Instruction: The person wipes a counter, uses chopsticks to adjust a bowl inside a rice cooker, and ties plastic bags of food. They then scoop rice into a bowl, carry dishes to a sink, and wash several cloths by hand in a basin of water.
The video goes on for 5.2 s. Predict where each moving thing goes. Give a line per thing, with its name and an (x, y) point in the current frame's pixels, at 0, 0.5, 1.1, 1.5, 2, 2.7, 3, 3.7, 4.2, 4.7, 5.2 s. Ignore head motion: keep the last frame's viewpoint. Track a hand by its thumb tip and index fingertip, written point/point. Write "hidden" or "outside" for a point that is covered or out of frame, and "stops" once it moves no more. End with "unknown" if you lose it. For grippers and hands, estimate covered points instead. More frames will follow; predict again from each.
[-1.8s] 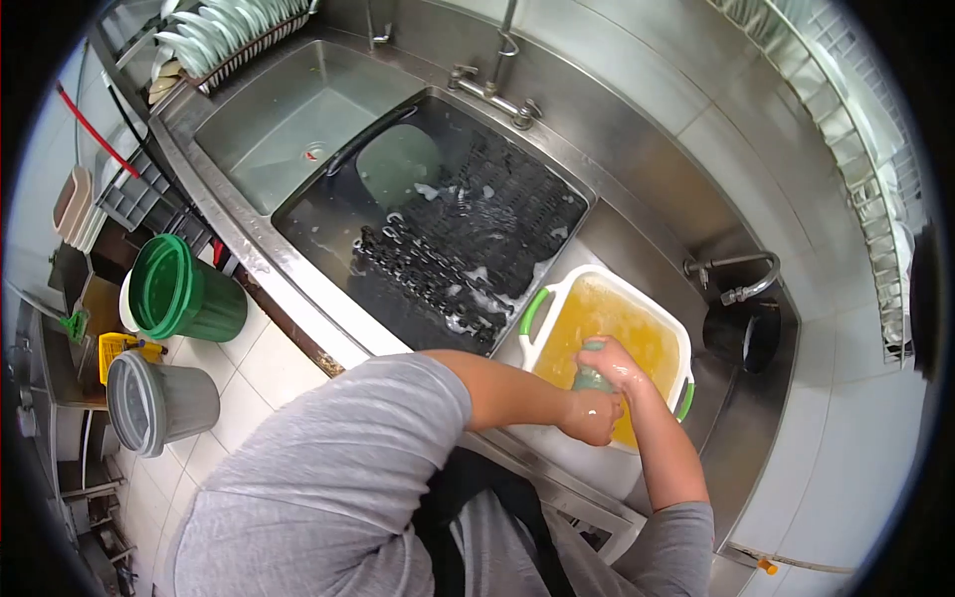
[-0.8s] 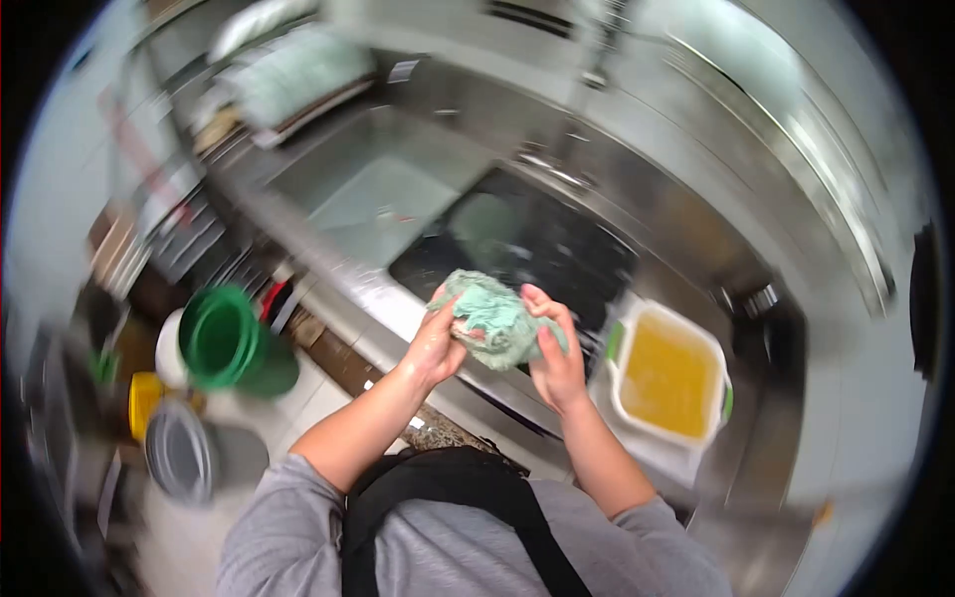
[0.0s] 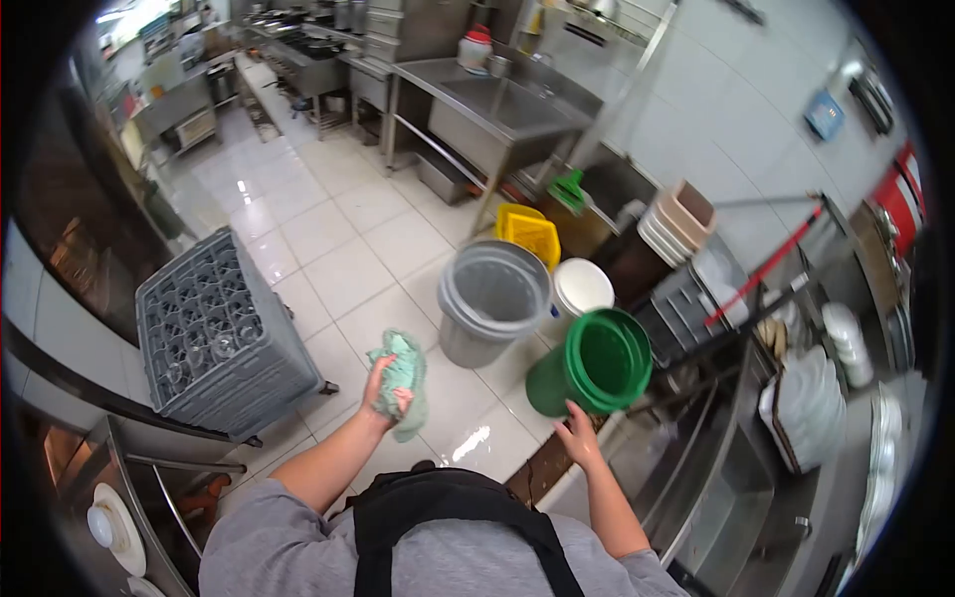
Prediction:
sage green cloth: (409, 391) (313, 280) (237, 191) (251, 113) (231, 100) (198, 89) (166, 105) (126, 119) (108, 128) (82, 158) (72, 188)
mint green cloth: (395, 373) (296, 256) (223, 181) (241, 109) (217, 100) (188, 89) (160, 104) (121, 118) (103, 128) (79, 158) (74, 185)
pink cloth: hidden (302, 258) (230, 176) (249, 106) (226, 96) (195, 84) (169, 97) (128, 111) (108, 122) (84, 151) (77, 179)
left hand: (393, 351)/(406, 363) (284, 246)/(297, 240) (212, 177)/(221, 168) (237, 105)/(244, 101) (211, 101)/(220, 96) (184, 90)/(190, 90) (156, 106)/(164, 103) (120, 118)/(119, 120) (102, 127)/(100, 130) (79, 156)/(75, 161) (71, 184)/(71, 190)
right hand: (555, 422)/(569, 398) (557, 429)/(561, 431) (400, 149)/(407, 156) (423, 183)/(428, 188) (317, 93)/(319, 96) (300, 95)/(303, 98) (251, 87)/(253, 89) (210, 98)/(213, 100) (137, 119)/(137, 121) (122, 136)/(123, 137) (84, 164)/(85, 166)

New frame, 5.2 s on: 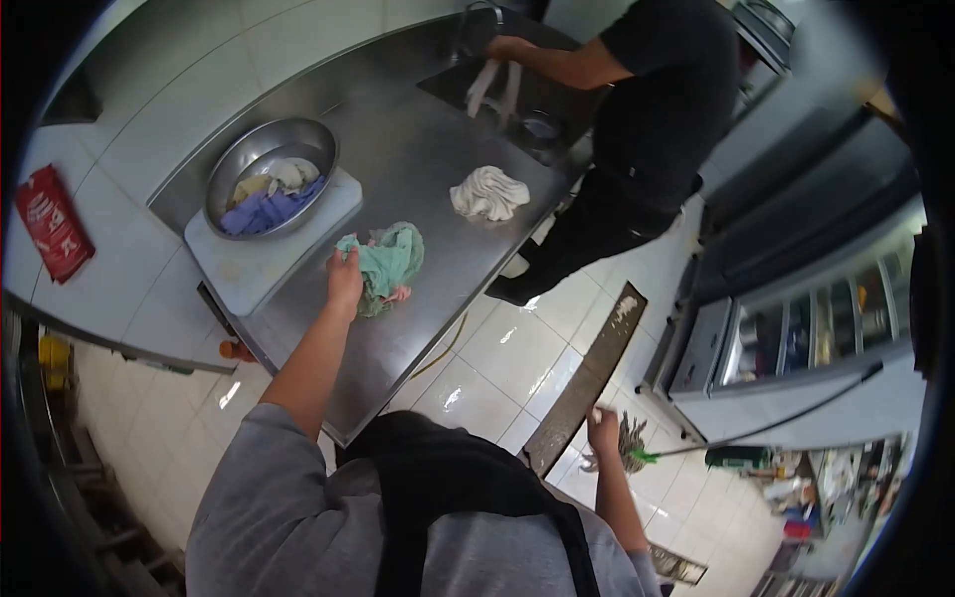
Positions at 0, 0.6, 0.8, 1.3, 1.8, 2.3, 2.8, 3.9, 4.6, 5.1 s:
sage green cloth: (397, 257) (410, 225) (410, 225) (410, 225) (410, 225) (410, 225) (410, 225) (467, 73) (480, 109) (499, 83)
mint green cloth: (378, 266) (454, 229) (470, 205) (468, 207) (495, 190) (509, 101) (513, 120) (502, 95) hidden hidden
pink cloth: (398, 294) (381, 219) (377, 239) (364, 245) (430, 171) (521, 76) (456, 118) (495, 71) hidden hidden
left hand: (357, 246)/(353, 237) (434, 219)/(436, 203) (405, 275)/(393, 260) (345, 234)/(351, 235) (424, 175)/(424, 175) (466, 130)/(448, 121) (423, 197)/(405, 182) (436, 81)/(432, 78) (491, 137)/(484, 142) (512, 109)/(476, 99)
right hand: (587, 405)/(591, 406) (451, 209)/(440, 204) (467, 188)/(458, 181) (479, 198)/(478, 196) (493, 174)/(496, 177) (526, 75)/(515, 61) (481, 137)/(468, 133) (498, 64)/(494, 62) (482, 127)/(473, 123) (496, 89)/(502, 87)

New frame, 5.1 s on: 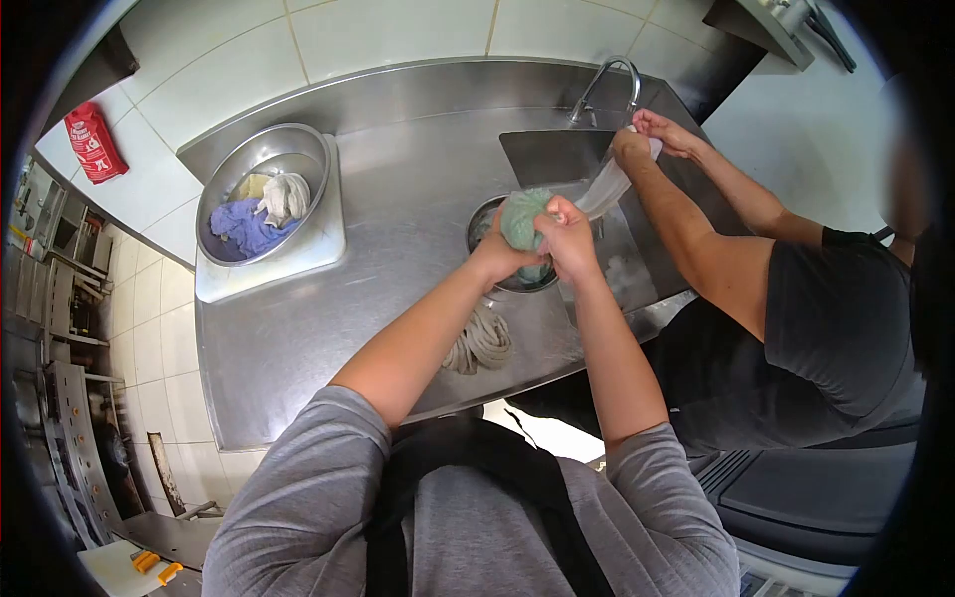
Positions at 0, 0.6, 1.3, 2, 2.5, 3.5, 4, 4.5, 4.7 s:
sage green cloth: (525, 219) (520, 220) (521, 223) (504, 233) (517, 226) (515, 265) (505, 293) (27, 301) (32, 317)
left hand: (544, 255)/(516, 210) (530, 257)/(491, 181) (515, 238)/(503, 212) (533, 254)/(528, 233) (533, 262)/(517, 232) (532, 282)/(487, 238) (153, 484)/(160, 462) (160, 498)/(159, 501) (161, 501)/(153, 502)
right hand: (532, 218)/(541, 219) (527, 206)/(537, 194) (549, 202)/(533, 207) (514, 206)/(508, 200) (514, 208)/(514, 205) (547, 225)/(540, 224) (565, 237)/(549, 220) (68, 180)/(57, 195) (46, 256)/(48, 262)

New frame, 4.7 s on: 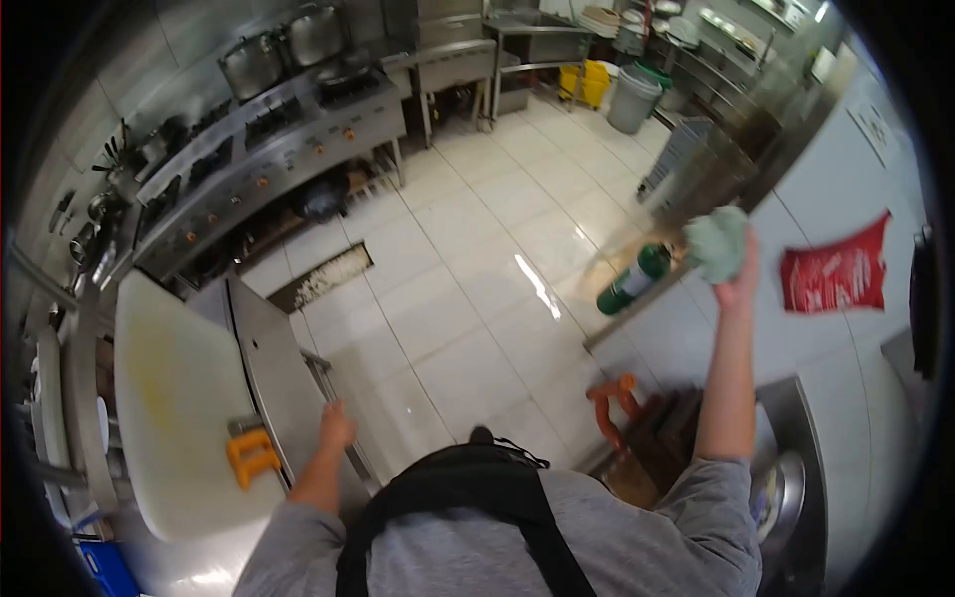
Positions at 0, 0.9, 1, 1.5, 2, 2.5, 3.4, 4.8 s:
sage green cloth: (718, 243) (620, 109) (613, 102) (594, 84) (599, 63) (520, 8) outside (533, 18)
left hand: (354, 418)/(338, 395) (434, 112)/(428, 106) (456, 109)/(452, 105) (447, 120)/(442, 124) (552, 35)/(554, 34) (516, 6)/(516, 2) outside (515, 11)/(517, 14)
right hand: (751, 225)/(729, 211) (618, 250)/(617, 258) (615, 227)/(617, 236) (606, 75)/(599, 80) (608, 58)/(602, 61) (524, 8)/(523, 10) (518, 11)/(519, 8) (522, 2)/(522, 6)

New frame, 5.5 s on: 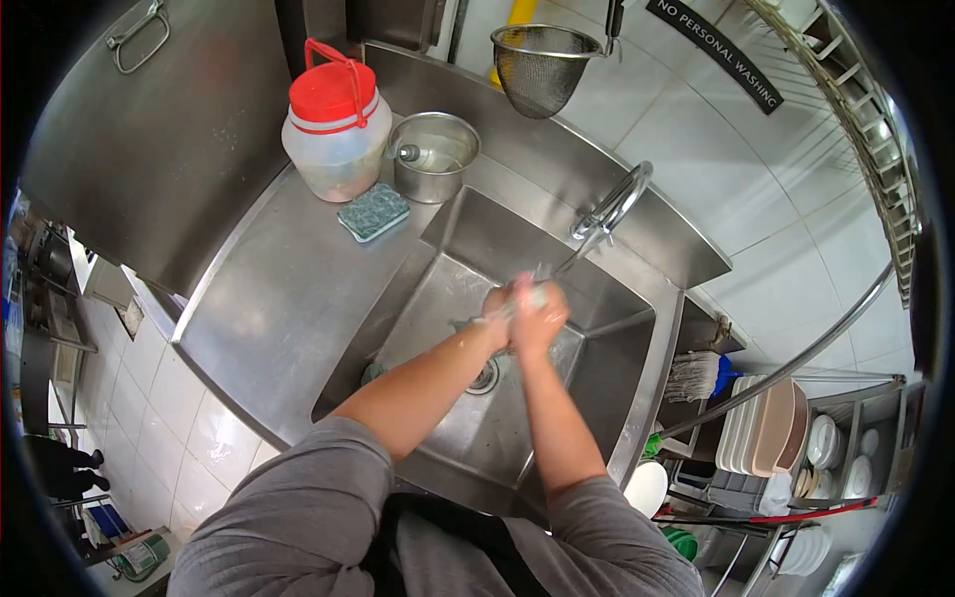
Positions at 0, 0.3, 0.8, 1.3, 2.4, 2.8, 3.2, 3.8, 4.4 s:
sage green cloth: (531, 298) (498, 372) (519, 298) (510, 349) (511, 304) (518, 309) (525, 304) (522, 296) (516, 331)
left hand: (530, 271)/(538, 291) (531, 282)/(536, 301) (516, 272)/(512, 289) (539, 276)/(544, 289) (541, 245)/(541, 257) (523, 270)/(526, 271) (539, 279)/(543, 289) (515, 276)/(507, 275) (539, 256)/(549, 277)
right hand: (517, 277)/(528, 290) (541, 284)/(533, 306) (565, 267)/(562, 266) (567, 272)/(553, 286) (520, 301)/(526, 298) (519, 281)/(535, 271) (534, 267)/(528, 280) (569, 265)/(562, 261) (555, 251)/(548, 272)

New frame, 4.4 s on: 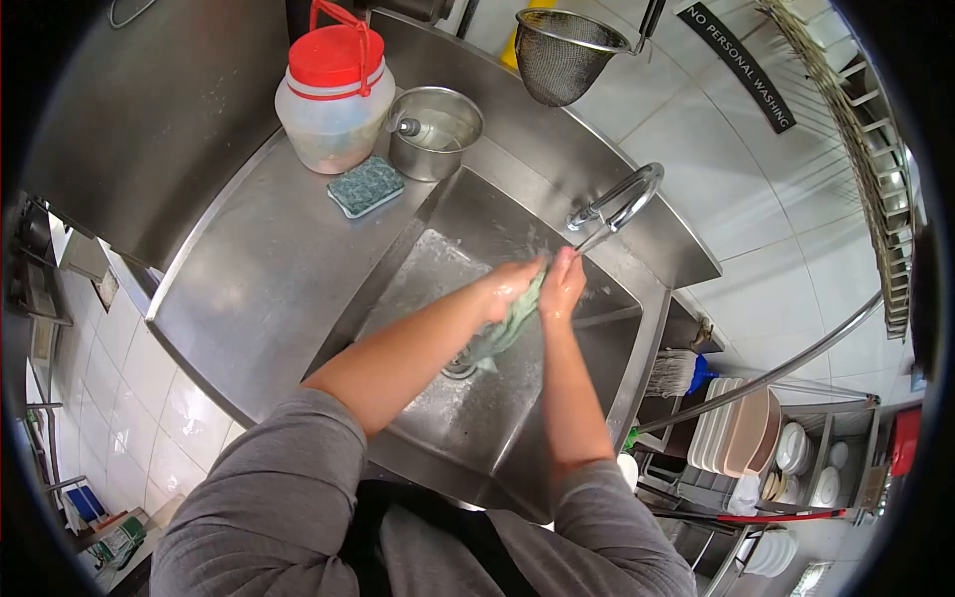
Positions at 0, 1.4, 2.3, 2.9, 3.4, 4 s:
sage green cloth: (509, 321) (495, 267) (533, 291) (500, 291) (553, 288) (522, 291)
left hand: (538, 246)/(544, 268) (472, 195)/(504, 215) (505, 276)/(515, 289) (485, 305)/(475, 277) (532, 294)/(537, 269) (522, 261)/(513, 265)
right hand: (556, 243)/(545, 263) (515, 295)/(518, 285) (492, 264)/(497, 282) (509, 256)/(515, 259) (581, 274)/(562, 255) (545, 253)/(541, 269)

